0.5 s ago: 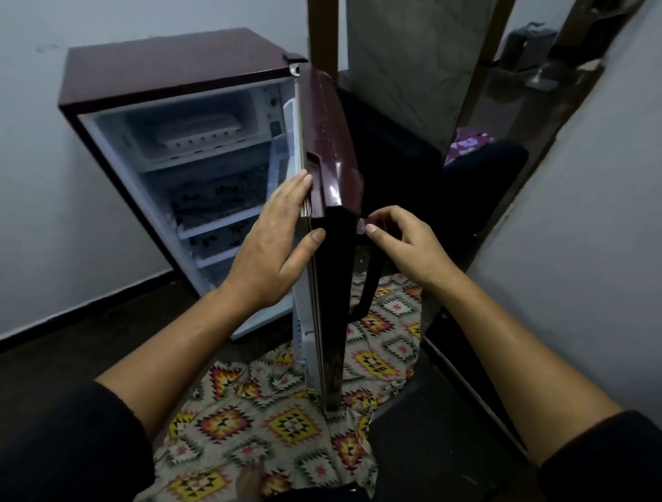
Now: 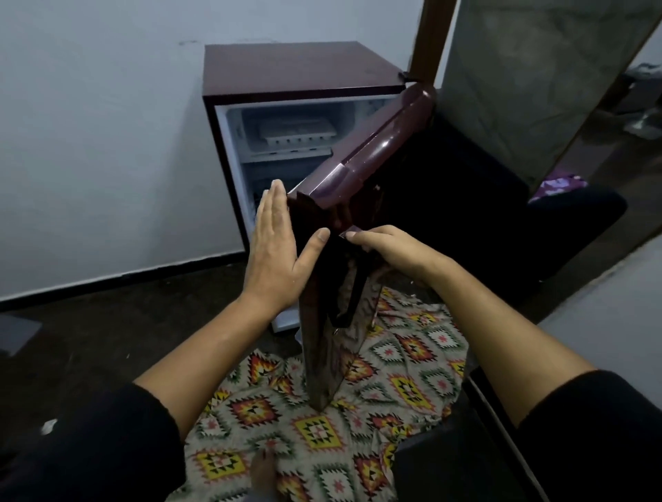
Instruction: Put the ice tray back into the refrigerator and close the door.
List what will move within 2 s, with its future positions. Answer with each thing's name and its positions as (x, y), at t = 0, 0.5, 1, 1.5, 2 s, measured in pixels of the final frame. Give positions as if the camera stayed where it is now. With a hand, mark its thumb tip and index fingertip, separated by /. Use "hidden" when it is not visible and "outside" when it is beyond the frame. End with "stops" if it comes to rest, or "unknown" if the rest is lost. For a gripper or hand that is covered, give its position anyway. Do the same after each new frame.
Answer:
maroon refrigerator door: (352, 238) (300, 196) (284, 178) (278, 167) (289, 164)
left hand: (323, 229)/(276, 185) (238, 183)/(207, 155) (222, 143)/(197, 119) (209, 114)/(186, 92) (218, 89)/(223, 90)
right hand: (347, 235)/(344, 250) (252, 179)/(264, 211) (229, 147)/(237, 177) (231, 123)/(249, 137) (243, 84)/(254, 100)

